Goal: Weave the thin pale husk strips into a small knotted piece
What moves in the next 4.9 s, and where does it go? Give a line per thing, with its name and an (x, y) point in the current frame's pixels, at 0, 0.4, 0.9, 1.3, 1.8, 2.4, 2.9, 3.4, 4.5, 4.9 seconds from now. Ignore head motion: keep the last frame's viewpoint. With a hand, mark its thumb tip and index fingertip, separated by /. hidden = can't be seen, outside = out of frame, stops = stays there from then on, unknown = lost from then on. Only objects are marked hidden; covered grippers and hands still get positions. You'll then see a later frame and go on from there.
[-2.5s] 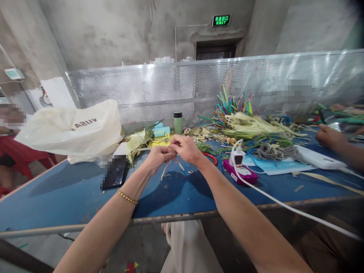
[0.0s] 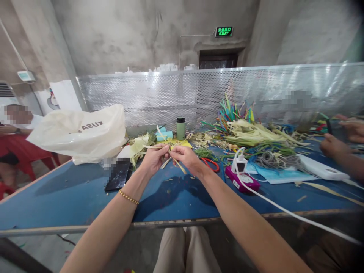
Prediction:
left hand: (171, 147)/(169, 148) (170, 148)/(167, 150) (169, 148)/(170, 146) (172, 149)/(173, 149) (173, 149)/(172, 146) (173, 148)/(172, 145) (175, 150)/(176, 143) (174, 148)/(174, 145) (169, 147)/(168, 148) (171, 147)/(169, 150)
right hand: (169, 153)/(171, 157) (168, 154)/(171, 158) (170, 151)/(173, 156) (174, 150)/(174, 150) (174, 149)/(175, 151) (174, 148)/(175, 149) (175, 148)/(176, 149) (174, 147)/(176, 149) (176, 149)/(174, 145) (171, 155)/(167, 157)

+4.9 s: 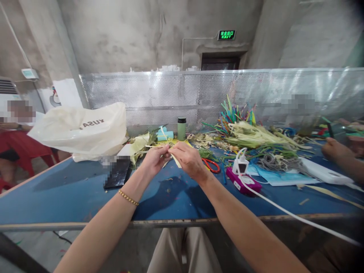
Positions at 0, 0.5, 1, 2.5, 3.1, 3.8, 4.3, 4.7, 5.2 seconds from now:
pale woven husk strips: (169, 149) (170, 150) (176, 151) (174, 151) (174, 153) (177, 159) (176, 158) (170, 151) (171, 151)
left hand: (172, 146)/(170, 149) (174, 145)/(168, 153) (180, 153)/(176, 157) (178, 152)/(174, 154) (177, 154)/(173, 155) (183, 160)/(178, 162) (183, 159)/(177, 162) (171, 148)/(169, 148) (174, 149)/(172, 152)
right hand: (172, 154)/(168, 156) (173, 155)/(168, 157) (178, 145)/(177, 147) (176, 151)/(177, 153) (175, 150)/(174, 150) (176, 149)/(176, 153) (177, 147)/(177, 150) (172, 153)/(174, 159) (171, 153)/(176, 160)

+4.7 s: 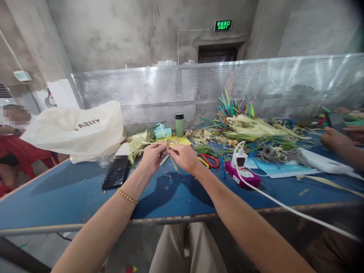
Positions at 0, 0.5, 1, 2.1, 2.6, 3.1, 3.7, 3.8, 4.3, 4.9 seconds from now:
left hand: (168, 145)/(167, 145) (171, 146)/(169, 149) (170, 146)/(168, 148) (174, 150)/(174, 146) (172, 147)/(171, 146) (174, 148)/(173, 146) (174, 148)/(171, 144) (173, 148)/(171, 144) (174, 148)/(173, 146) (173, 147)/(173, 149)
right hand: (170, 150)/(172, 156) (169, 151)/(174, 156) (172, 143)/(175, 150) (175, 148)/(174, 151) (173, 149)/(174, 150) (172, 149)/(169, 147) (174, 145)/(172, 151) (174, 145)/(172, 151) (173, 149)/(171, 148) (175, 147)/(174, 150)

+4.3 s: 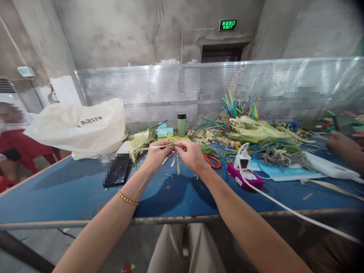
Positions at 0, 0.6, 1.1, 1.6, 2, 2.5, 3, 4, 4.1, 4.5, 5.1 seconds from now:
left hand: (177, 147)/(176, 145) (175, 147)/(175, 148) (174, 145)/(173, 151) (180, 152)/(180, 153) (180, 153)/(179, 153) (179, 154)/(179, 154) (175, 146)/(175, 144) (176, 146)/(173, 150) stops
right hand: (175, 148)/(174, 147) (177, 147)/(176, 150) (175, 149)/(175, 153) (178, 142)/(180, 147) (178, 141)/(182, 149) (181, 141)/(182, 148) (175, 144)/(176, 150) (177, 146)/(180, 149) (177, 146)/(180, 149) (177, 147)/(181, 149) (180, 143)/(183, 147)

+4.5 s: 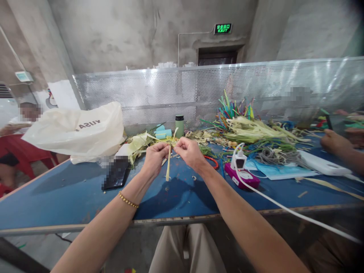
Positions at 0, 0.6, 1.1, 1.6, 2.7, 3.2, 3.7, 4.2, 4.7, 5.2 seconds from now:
pale woven husk strips: (170, 146) (170, 145) (177, 159) (176, 157) (177, 157) (170, 153) (168, 157) (172, 154) (171, 153) (165, 151)
left hand: (173, 148)/(172, 150) (174, 149)/(172, 152) (180, 164)/(176, 168) (179, 157)/(179, 161) (181, 158)/(178, 162) (174, 154)/(171, 155) (170, 154)/(169, 156) (176, 159)/(174, 162) (174, 157)/(171, 158) (170, 152)/(165, 153)
right hand: (175, 148)/(178, 151) (177, 145)/(180, 149) (174, 153)/(174, 155) (172, 149)/(179, 151) (173, 146)/(178, 149) (166, 144)/(172, 147) (165, 150)/(171, 152) (169, 150)/(175, 153) (169, 148)/(175, 151) (168, 154)/(165, 151)

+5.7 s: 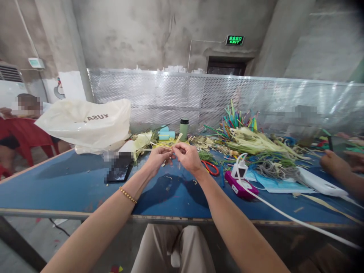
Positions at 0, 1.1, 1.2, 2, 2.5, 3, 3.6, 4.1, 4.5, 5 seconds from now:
pale woven husk strips: (172, 149) (175, 157) (175, 158) (174, 154) (174, 153) (173, 156) (174, 157) (174, 159) (173, 158) (171, 155)
left hand: (175, 154)/(174, 153) (179, 159)/(179, 162) (180, 160)/(178, 163) (177, 156)/(176, 157) (176, 157)/(174, 157) (174, 160)/(172, 159) (177, 158)/(175, 160) (179, 159)/(177, 162) (176, 160)/(174, 160) (172, 156)/(171, 156)
right hand: (173, 149)/(173, 152) (174, 148)/(176, 152) (174, 148)/(175, 152) (175, 150)/(178, 153) (175, 148)/(177, 153) (181, 140)/(181, 146) (175, 147)/(173, 150) (175, 149)/(175, 150) (175, 151)/(174, 151) (172, 151)/(169, 152)

